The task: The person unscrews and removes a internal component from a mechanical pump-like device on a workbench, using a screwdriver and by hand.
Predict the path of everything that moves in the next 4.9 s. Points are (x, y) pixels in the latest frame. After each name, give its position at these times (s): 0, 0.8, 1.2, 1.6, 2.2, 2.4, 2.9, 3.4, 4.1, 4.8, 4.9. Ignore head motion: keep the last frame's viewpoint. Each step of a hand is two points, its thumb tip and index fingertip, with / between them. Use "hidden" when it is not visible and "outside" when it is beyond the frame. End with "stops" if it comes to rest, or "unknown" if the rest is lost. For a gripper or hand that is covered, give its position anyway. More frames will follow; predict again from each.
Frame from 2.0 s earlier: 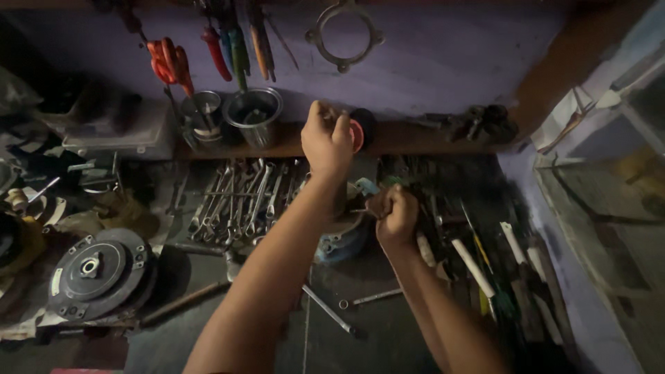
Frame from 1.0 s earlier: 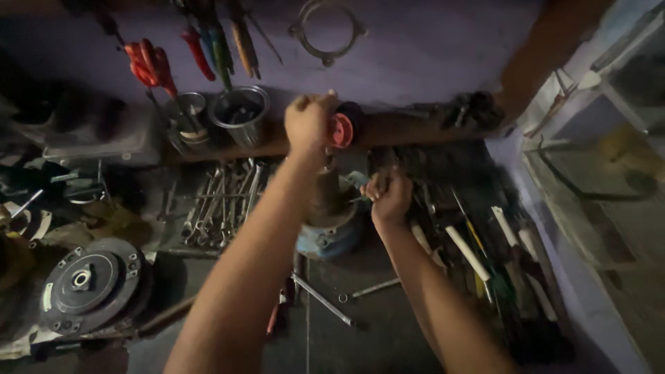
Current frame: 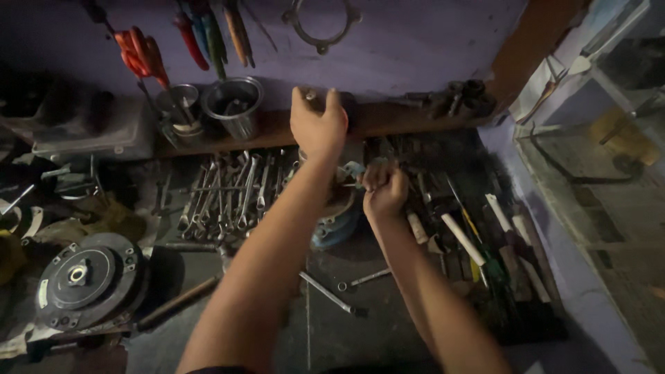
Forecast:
green-handled screwdriver: (368, 183) (357, 196) (361, 209) (370, 200) (360, 209) (359, 207) (348, 213) (370, 195) (376, 199) (406, 185) (395, 195)
left hand: (329, 87)/(316, 96) (333, 94)/(329, 114) (328, 105)/(317, 104) (324, 134)/(321, 110) (328, 139)/(322, 115) (334, 132)/(309, 112) (332, 140)/(313, 113) (331, 134)/(319, 107) (336, 135)/(309, 113) (331, 102)/(334, 108) (330, 100)/(330, 111)
right hand: (397, 163)/(387, 182) (350, 195)/(353, 193) (352, 207)/(349, 198) (361, 200)/(356, 194) (348, 204)/(346, 197) (347, 202)/(344, 196) (338, 207)/(339, 200) (362, 186)/(357, 186) (371, 190)/(367, 190) (398, 180)/(401, 179) (384, 196)/(389, 189)

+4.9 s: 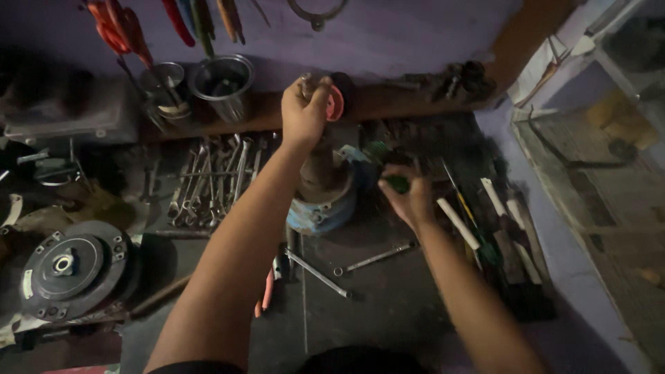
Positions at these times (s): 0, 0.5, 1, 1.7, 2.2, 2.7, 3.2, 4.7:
green-handled screwdriver: (395, 182) (410, 208) (420, 195) (413, 195) stops
left hand: (327, 80)/(327, 92) (328, 82)/(327, 90) (329, 79)/(324, 94) (327, 79)/(324, 91) (325, 78)/(322, 93) (327, 78)/(323, 90) (330, 86)/(327, 90) (337, 109)/(315, 102)
right hand: (383, 182)/(387, 175) (388, 221)/(403, 200) (419, 201)/(437, 179) (348, 168)/(353, 157) (339, 172)/(340, 170) (336, 184)/(343, 166) (316, 187)/(334, 148) (315, 193)/(332, 168)

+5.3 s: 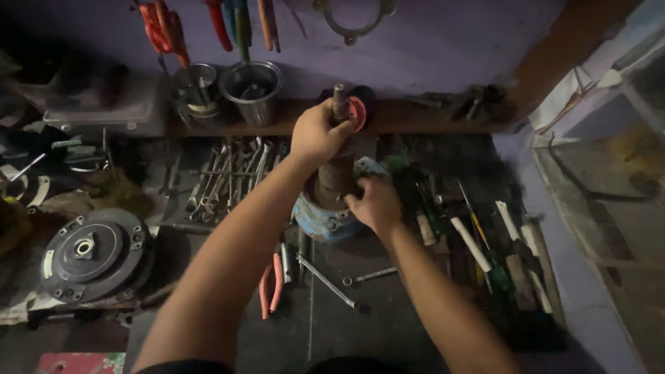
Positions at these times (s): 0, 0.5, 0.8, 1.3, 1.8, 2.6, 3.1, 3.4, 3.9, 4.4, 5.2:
left hand: (352, 124)/(345, 113) (347, 122)/(341, 105) (353, 124)/(342, 111) (351, 124)/(342, 112) (350, 126)/(341, 112) (351, 125)/(341, 114) (353, 125)/(342, 114) (352, 126)/(341, 111) (341, 137)/(345, 110) (343, 140)/(339, 111) (349, 132)/(336, 109)
right hand: (345, 196)/(357, 183) (346, 194)/(359, 167) (338, 189)/(355, 151) (356, 191)/(366, 166) (349, 190)/(356, 175) (358, 179)/(352, 169) (356, 178)/(355, 166) (352, 181)/(358, 164) (346, 196)/(349, 173) (345, 200)/(353, 180) (345, 200)/(356, 186)

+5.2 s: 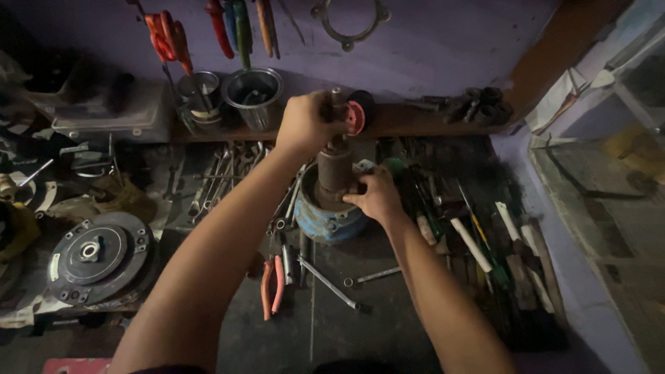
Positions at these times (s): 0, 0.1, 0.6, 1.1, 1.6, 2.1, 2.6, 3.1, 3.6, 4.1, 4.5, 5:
left hand: (348, 131)/(335, 109) (354, 126)/(330, 106) (346, 128)/(341, 99) (359, 94)/(350, 113) stops
right hand: (345, 199)/(355, 186) (345, 199)/(355, 184) (345, 199)/(355, 184) (344, 199)/(352, 184) (369, 172)/(367, 158) (347, 196)/(359, 199) (347, 226)/(337, 207) (326, 224)/(307, 201) (330, 218)/(319, 205) (312, 187)/(319, 185) (310, 200)/(313, 199) (333, 235)/(323, 199)

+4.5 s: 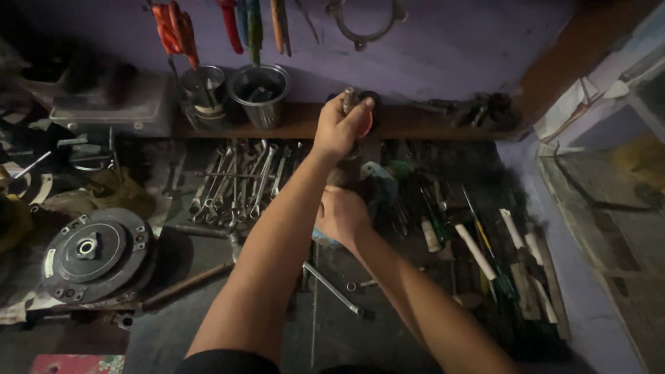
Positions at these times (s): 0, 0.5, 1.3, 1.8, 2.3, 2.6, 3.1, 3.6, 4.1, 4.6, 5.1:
right hand: (316, 204)/(319, 203) (339, 240)/(330, 202) (330, 240)/(342, 214) (300, 227)/(304, 208) (323, 232)/(341, 208) (298, 215)/(310, 202) (386, 204)/(365, 195) (352, 200)/(359, 192) (334, 218)/(358, 185) (328, 224)/(360, 197) (340, 199)/(358, 172)

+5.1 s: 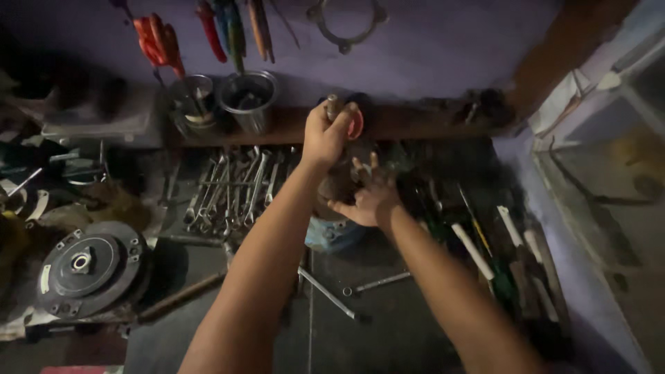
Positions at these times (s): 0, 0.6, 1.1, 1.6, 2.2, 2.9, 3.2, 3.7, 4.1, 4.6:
right hand: (333, 203)/(352, 175) (332, 212)/(354, 181) (331, 213)/(353, 181) (334, 204)/(352, 176) (338, 218)/(355, 191) (329, 239)/(355, 206) (335, 207)/(355, 183) (347, 206)/(359, 210) (404, 164)/(410, 161) (336, 222)/(348, 215)

